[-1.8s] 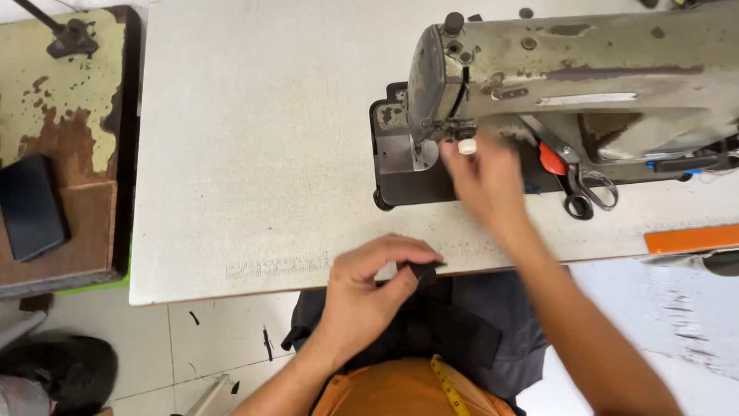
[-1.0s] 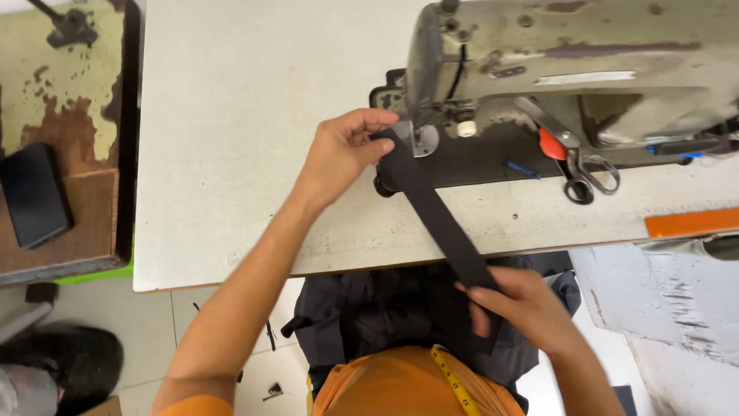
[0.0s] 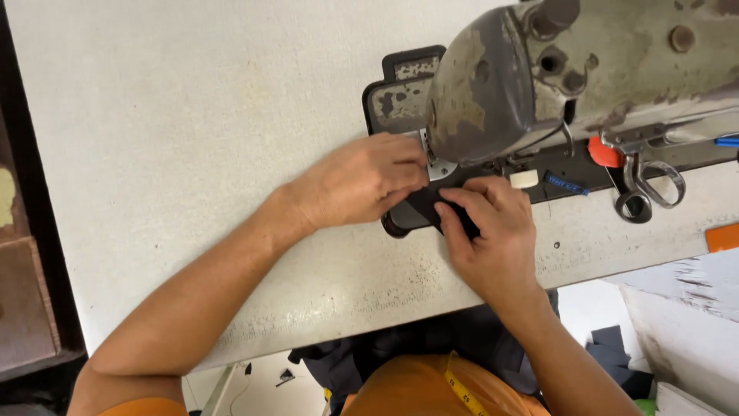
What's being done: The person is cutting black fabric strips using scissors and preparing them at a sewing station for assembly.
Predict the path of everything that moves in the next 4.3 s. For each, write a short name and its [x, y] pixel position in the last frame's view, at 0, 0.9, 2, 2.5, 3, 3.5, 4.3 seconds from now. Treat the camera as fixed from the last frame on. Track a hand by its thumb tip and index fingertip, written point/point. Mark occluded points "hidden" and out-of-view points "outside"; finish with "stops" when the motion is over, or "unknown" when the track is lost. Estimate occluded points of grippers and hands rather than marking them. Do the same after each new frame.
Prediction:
long black fabric strip: [460, 220] [454, 223] [453, 221] [445, 207] [446, 198] [462, 221] [436, 191]
left hand: [421, 185]/[425, 180] [419, 214]/[413, 194] [423, 191]/[419, 188] [422, 187]/[417, 186] [418, 193]/[416, 192] [425, 184]/[427, 178] [424, 183]/[421, 176]
right hand: [439, 202]/[443, 193] [443, 203]/[443, 203] [441, 203]/[441, 201] [444, 203]/[437, 202] [438, 206]/[435, 209] [447, 197]/[450, 204] [450, 200]/[443, 203]

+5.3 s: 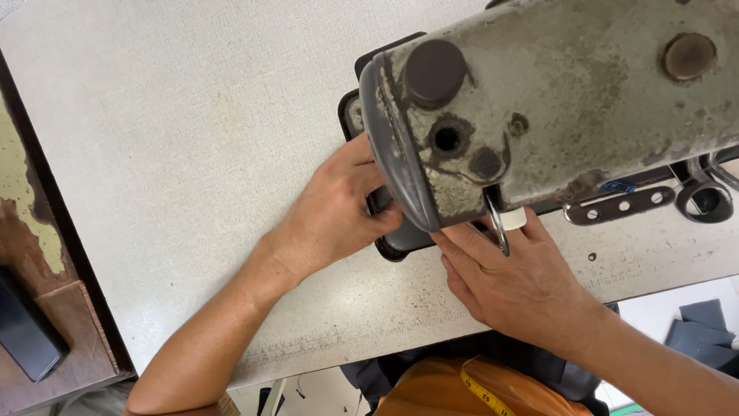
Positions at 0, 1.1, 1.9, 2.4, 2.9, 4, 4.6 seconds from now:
long black fabric strip: [381, 201] [445, 270] [446, 267] [551, 373] [529, 301] [462, 340] [467, 337]
left hand: [388, 194]/[392, 204] [425, 108]/[429, 77] [418, 110]/[415, 92] outside/[465, 403] [590, 356]/[589, 361] [452, 281]/[448, 279] [445, 284]/[445, 274]
right hand: [449, 261]/[433, 224] [423, 265]/[434, 216] [423, 268]/[435, 213] [633, 336]/[625, 278] unknown

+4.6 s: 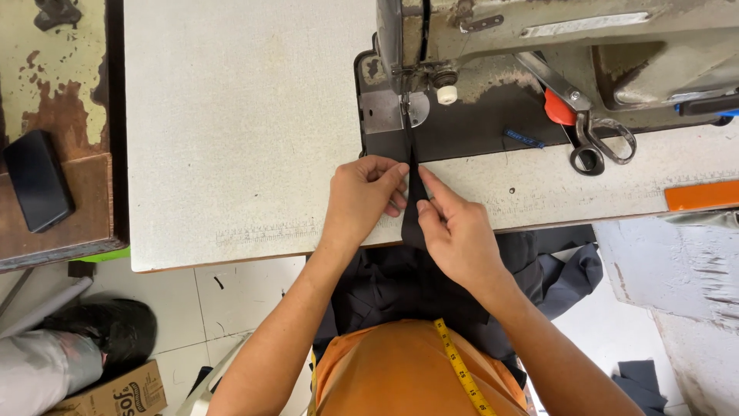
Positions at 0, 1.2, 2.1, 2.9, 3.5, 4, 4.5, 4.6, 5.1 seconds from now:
long black fabric strip: [413, 214] [409, 164] [409, 188] [404, 193] [417, 204] [409, 173] [410, 168] [409, 166] [409, 173]
left hand: [405, 170]/[406, 171] [407, 174]/[413, 170] [387, 128]/[395, 115] [385, 136]/[398, 126] [410, 180]/[410, 184] [400, 186]/[403, 177] [409, 185]/[415, 178] [409, 188]/[414, 179] [388, 126]/[397, 113]
right hand: [427, 209]/[420, 172] [422, 212]/[414, 190] [411, 203]/[410, 175] [408, 175]/[411, 151] [423, 212]/[429, 178] [423, 221]/[414, 187] [423, 213]/[418, 196] [420, 211]/[417, 197] [420, 206]/[416, 190]

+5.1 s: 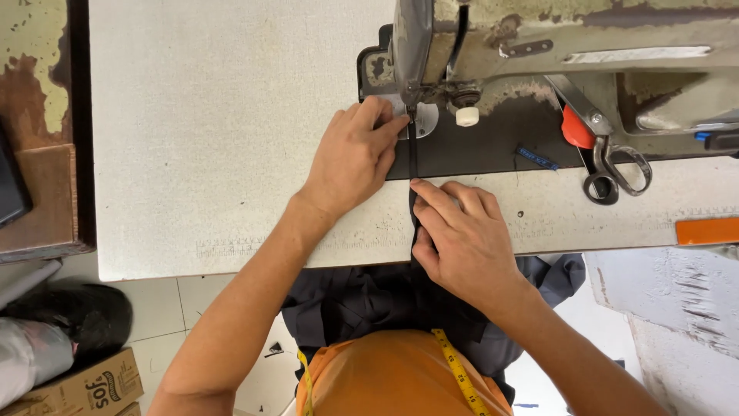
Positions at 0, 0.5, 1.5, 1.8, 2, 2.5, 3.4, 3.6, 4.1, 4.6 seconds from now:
long black fabric strip: [413, 191] [411, 181] [424, 220] [425, 217] [418, 193] [417, 184] [413, 214] [413, 211] [410, 194] [410, 184]
left hand: [392, 136]/[403, 121] [389, 136]/[403, 119] [416, 204]/[416, 205] [416, 205]/[418, 208] [410, 209]/[413, 199] [412, 209]/[417, 201] [413, 141]/[406, 150] [416, 144]/[412, 151] [393, 142]/[403, 119] [392, 142]/[405, 118]
right hand: [423, 227]/[419, 209] [419, 201]/[416, 181] [430, 236]/[440, 193] [435, 241]/[433, 199] [433, 242]/[423, 202] [426, 247]/[422, 218] [421, 240]/[415, 211] [421, 241]/[415, 211] [417, 230]/[413, 199] [417, 202]/[413, 172]

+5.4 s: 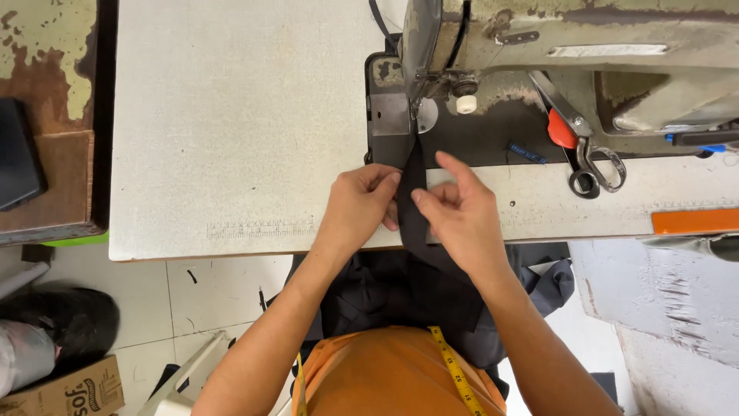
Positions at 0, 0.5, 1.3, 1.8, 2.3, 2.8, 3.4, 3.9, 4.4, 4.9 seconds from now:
long black fabric strip: [412, 191] [424, 201] [415, 170] [414, 173] [412, 165] [413, 171] [420, 189] [426, 195] [415, 171] [414, 156]
left hand: [397, 174]/[406, 174] [417, 188]/[417, 193] [412, 193]/[416, 184] [407, 179]/[411, 173] [395, 133]/[408, 116] [395, 135]/[407, 116] [398, 184]/[407, 184] [418, 184]/[419, 189] [406, 184]/[409, 174] [410, 193]/[414, 181]
right hand: [421, 195]/[438, 158] [433, 223]/[435, 187] [428, 232]/[418, 202] [426, 227]/[417, 203] [421, 208]/[414, 178] [418, 177]/[414, 150] [424, 206]/[437, 172] [431, 222]/[434, 181] [427, 225]/[416, 193] [423, 221]/[416, 196]

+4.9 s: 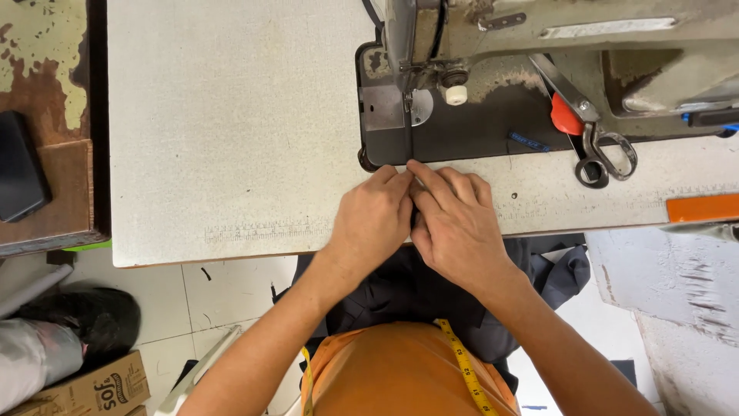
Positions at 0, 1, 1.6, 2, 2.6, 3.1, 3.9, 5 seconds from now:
long black fabric strip: [409, 150] [408, 157] [416, 177] [418, 181] [410, 160] [411, 145] [407, 156] [408, 155]
left hand: [406, 188]/[410, 176] [387, 127]/[400, 106] [390, 168]/[401, 165] [409, 180]/[411, 184] [403, 183]/[408, 176] [409, 190]/[414, 180] [409, 133]/[405, 132] [390, 130]/[402, 108]
right hand: [420, 217]/[412, 191] [409, 172]/[408, 142] [424, 191]/[433, 159] [425, 211]/[428, 173] [422, 219]/[411, 187] [419, 209]/[422, 200] [411, 213]/[410, 191] [408, 165]/[409, 141]

